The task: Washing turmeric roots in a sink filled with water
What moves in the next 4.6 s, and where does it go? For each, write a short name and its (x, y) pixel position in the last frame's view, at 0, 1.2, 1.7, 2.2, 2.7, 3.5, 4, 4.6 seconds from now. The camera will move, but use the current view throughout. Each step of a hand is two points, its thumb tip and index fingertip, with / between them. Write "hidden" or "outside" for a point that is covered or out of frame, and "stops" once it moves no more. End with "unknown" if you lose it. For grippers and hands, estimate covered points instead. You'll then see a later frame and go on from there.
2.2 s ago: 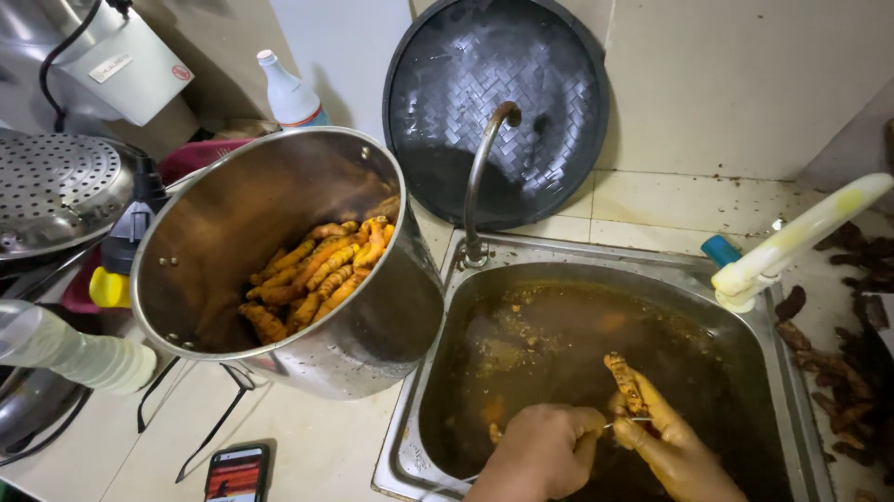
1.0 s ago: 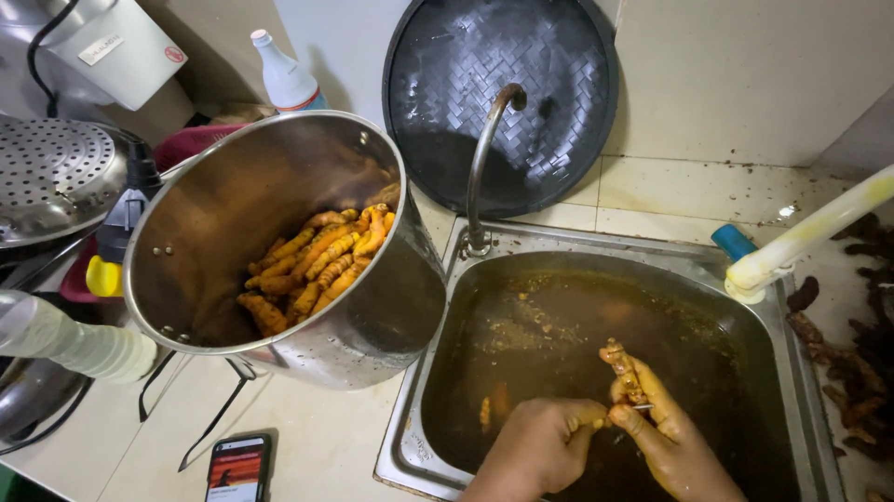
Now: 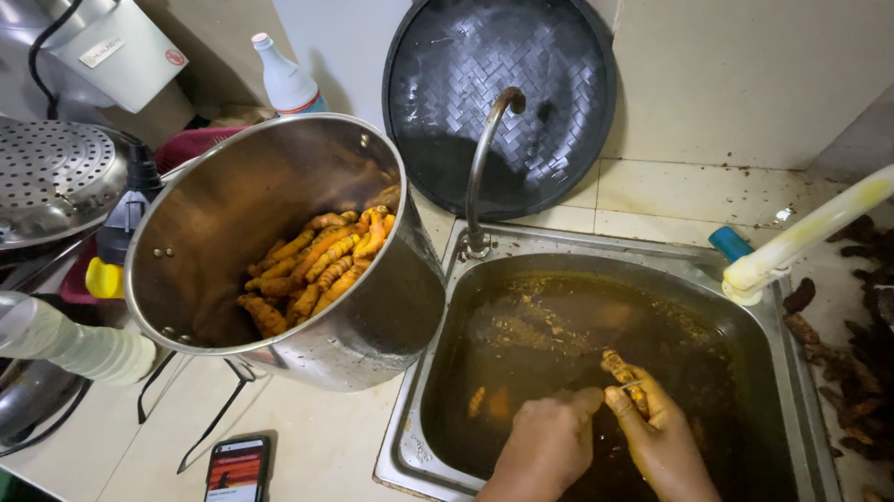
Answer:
turmeric root: (627, 381) (626, 395) (632, 392) (640, 400) (640, 386) (643, 387) (629, 382) (639, 370)
small knife: (619, 389) (590, 389) (610, 402) (610, 401) (607, 397) (459, 374) hidden hidden
left hand: (582, 417)/(596, 407) (565, 406)/(568, 409) (590, 421)/(596, 421) (588, 426)/(599, 419) (585, 421)/(592, 407) (442, 403)/(443, 396) (474, 395)/(481, 383) (556, 388)/(555, 376)
right hand: (611, 391)/(610, 361) (629, 400)/(616, 381) (617, 400)/(609, 381) (620, 400)/(618, 387) (630, 391)/(627, 377) (652, 378)/(640, 383) (628, 393)/(627, 388) (642, 379)/(632, 367)

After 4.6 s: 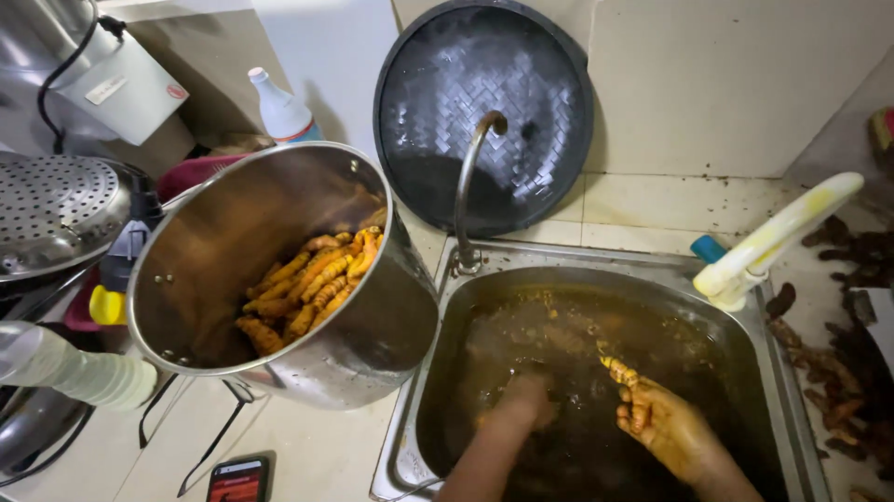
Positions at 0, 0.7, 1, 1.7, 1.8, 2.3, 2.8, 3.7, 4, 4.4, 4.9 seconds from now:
turmeric root: (631, 386) (642, 419) (628, 412) (626, 416) (630, 427) (627, 416) (634, 417) (648, 418) (656, 422) stops
dark green scouring pad: hidden hidden hidden (604, 372) (625, 403) hidden hidden (612, 380) (629, 387) (650, 397) (652, 403)
left hand: (551, 408)/(551, 395) (624, 396)/(614, 377) (541, 375)/(530, 344) (606, 397)/(606, 363) (612, 407)/(621, 379) (581, 382)/(601, 361) (546, 406)/(536, 367) (603, 395)/(605, 363) (567, 406)/(556, 374) (655, 414)/(639, 393) (665, 418)/(651, 416)
right hand: (635, 396)/(625, 383) (622, 409)/(612, 404) (630, 411)/(620, 405) (625, 407)/(612, 392) (626, 407)/(616, 393) (634, 399)/(622, 386) (645, 393)/(618, 387) (644, 412)/(638, 401) (676, 384)/(647, 389) (660, 404)/(653, 419) (653, 424)/(642, 414)

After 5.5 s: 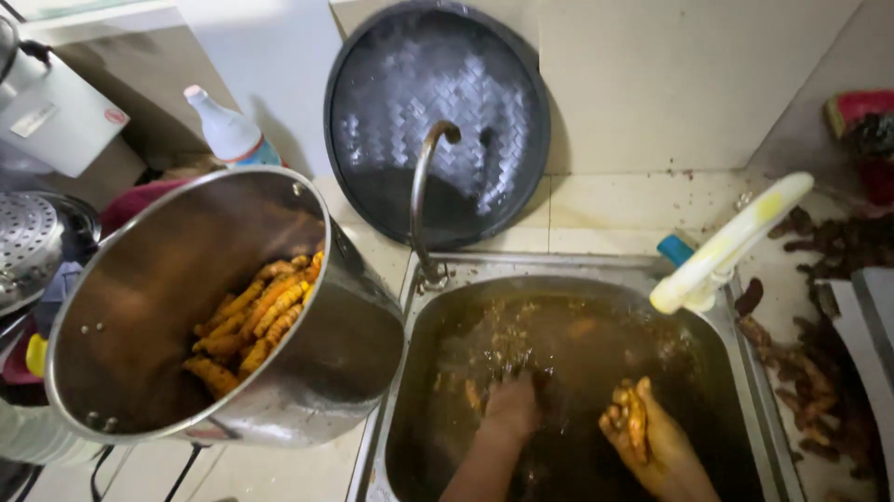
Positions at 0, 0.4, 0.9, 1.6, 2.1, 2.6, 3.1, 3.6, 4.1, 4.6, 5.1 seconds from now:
turmeric root: (634, 418) (631, 420) (628, 421) (617, 429) (610, 430) (621, 408) (620, 437) (616, 415) (607, 415) (632, 402) (630, 432)
dark green scouring pad: (630, 411) (631, 417) (620, 397) (605, 373) (611, 386) (616, 400) (622, 414) (587, 362) (585, 411) (601, 398) (619, 382)
left hand: (540, 411)/(524, 377) (630, 423)/(612, 390) (550, 414)/(533, 381) (608, 386)/(592, 356) (595, 381)/(592, 369) (516, 400)/(506, 366) (607, 436)/(612, 393) (580, 380)/(581, 355) (603, 429)/(597, 407) (529, 418)/(520, 379) (606, 399)/(605, 384)
right hand: (643, 383)/(624, 381) (610, 438)/(593, 409) (645, 389)/(614, 381) (617, 398)/(607, 397) (614, 399)/(605, 390) (637, 376)/(602, 381) (630, 386)/(601, 383) (626, 387)/(593, 382) (611, 392)/(595, 388) (633, 383)/(600, 362) (621, 429)/(619, 408)

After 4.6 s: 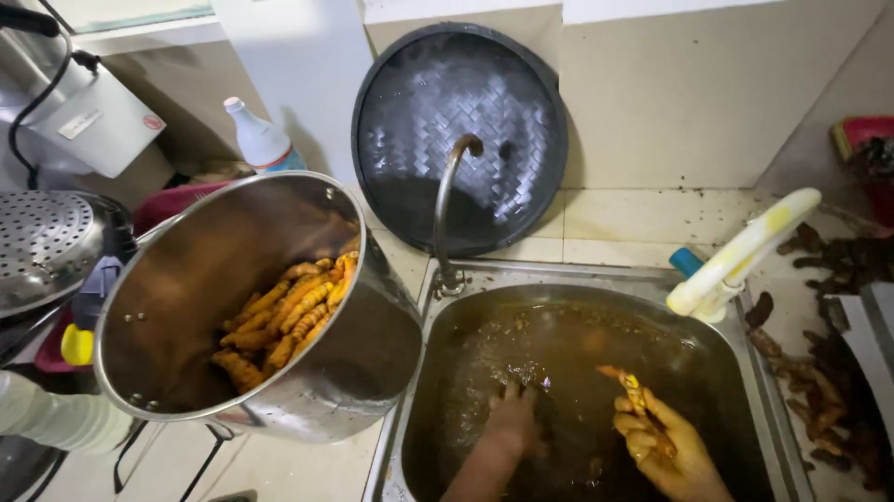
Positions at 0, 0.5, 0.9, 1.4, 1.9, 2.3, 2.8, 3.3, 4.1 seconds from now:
turmeric root: (643, 411) (639, 445) (622, 438) (620, 428) (625, 426) (617, 429) (629, 427) (596, 427) (621, 423)
dark green scouring pad: (612, 407) (630, 391) (589, 382) (544, 373) (591, 365) (603, 385) (617, 408) (569, 382) (601, 428)
left hand: (539, 427)/(530, 388) (616, 408)/(616, 393) (600, 387)/(597, 370) (551, 391)/(548, 361) (567, 386)/(594, 356) (521, 381)/(539, 356) (604, 425)/(607, 392) (544, 390)/(560, 368) (592, 439)/(603, 412)
right hand: (644, 393)/(611, 371) (630, 441)/(629, 420) (620, 417)/(606, 400) (623, 404)/(601, 396) (623, 418)/(616, 433) (622, 401)/(602, 434) (600, 436)/(597, 414) (598, 422)/(589, 403) (624, 398)/(614, 382)

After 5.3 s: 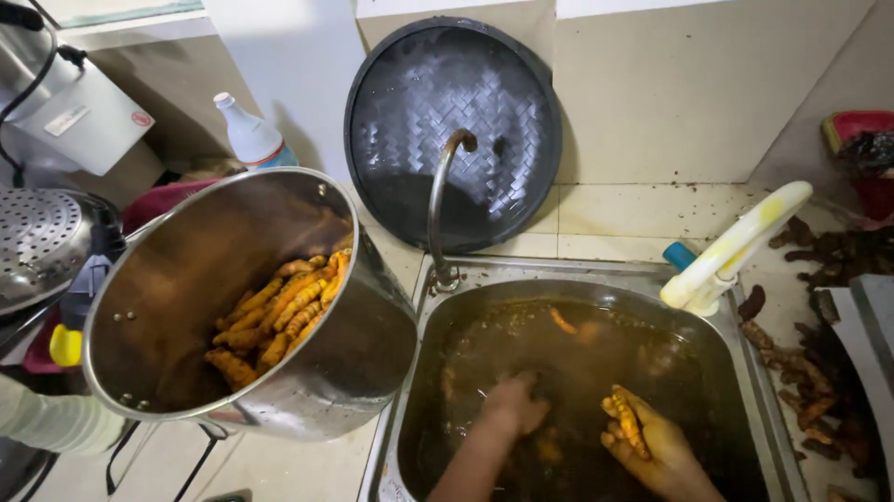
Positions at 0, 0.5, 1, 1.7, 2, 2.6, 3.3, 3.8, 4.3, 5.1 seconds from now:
turmeric root: (629, 424) (619, 400) (636, 406) (636, 429) (640, 439) (628, 414) (624, 392) (648, 406) (618, 399) (622, 401)
dark green scouring pad: hidden hidden hidden (614, 395) (641, 420) (612, 402) (606, 386) (634, 411) (560, 378) (552, 336)
left hand: (541, 403)/(536, 381) (651, 453)/(654, 421) (524, 375)/(538, 355) (606, 405)/(627, 385) (643, 416)/(647, 415) (613, 404)/(625, 393) (591, 394)/(614, 380) (621, 413)/(642, 393) (566, 384)/(572, 369) (544, 344)/(555, 325)
right hand: (617, 404)/(613, 387) (628, 389)/(598, 378) (653, 385)/(614, 369) (633, 405)/(614, 391) (634, 406)/(621, 403) (623, 430)/(618, 390) (602, 421)/(617, 377) (606, 427)/(626, 383) (616, 409)/(613, 389) (627, 407)/(611, 380)

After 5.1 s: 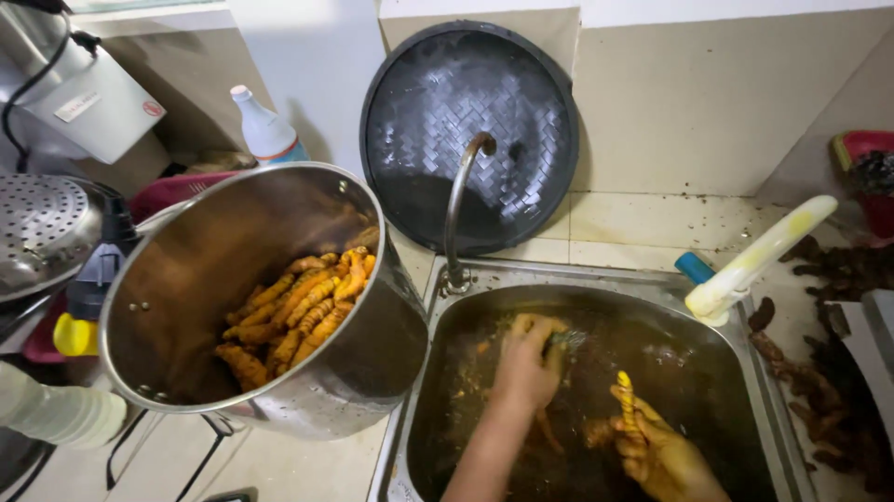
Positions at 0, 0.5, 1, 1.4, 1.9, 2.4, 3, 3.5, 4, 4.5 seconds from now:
turmeric root: (627, 409) (623, 438) (631, 419) (634, 452) (621, 450) (621, 427) (626, 428) (631, 441) stops
dark green scouring pad: (563, 342) (610, 396) (612, 400) (634, 409) hidden hidden (600, 415) hidden hidden hidden
left hand: (554, 349)/(567, 331) (573, 411)/(615, 386) (598, 400)/(613, 393) (624, 434)/(629, 404) (584, 403)/(604, 368) (540, 399)/(555, 389) (599, 417)/(603, 403) (618, 417)/(622, 417) (620, 427)/(624, 424) (626, 425)/(622, 419)
right hand: (632, 415)/(616, 388) (625, 412)/(614, 435) (634, 413)/(626, 415) (626, 426)/(627, 437) (613, 433)/(607, 425) (619, 423)/(610, 404) (623, 426)/(619, 427) (626, 429)/(636, 437) (627, 434)/(637, 445) (632, 423)/(640, 442)

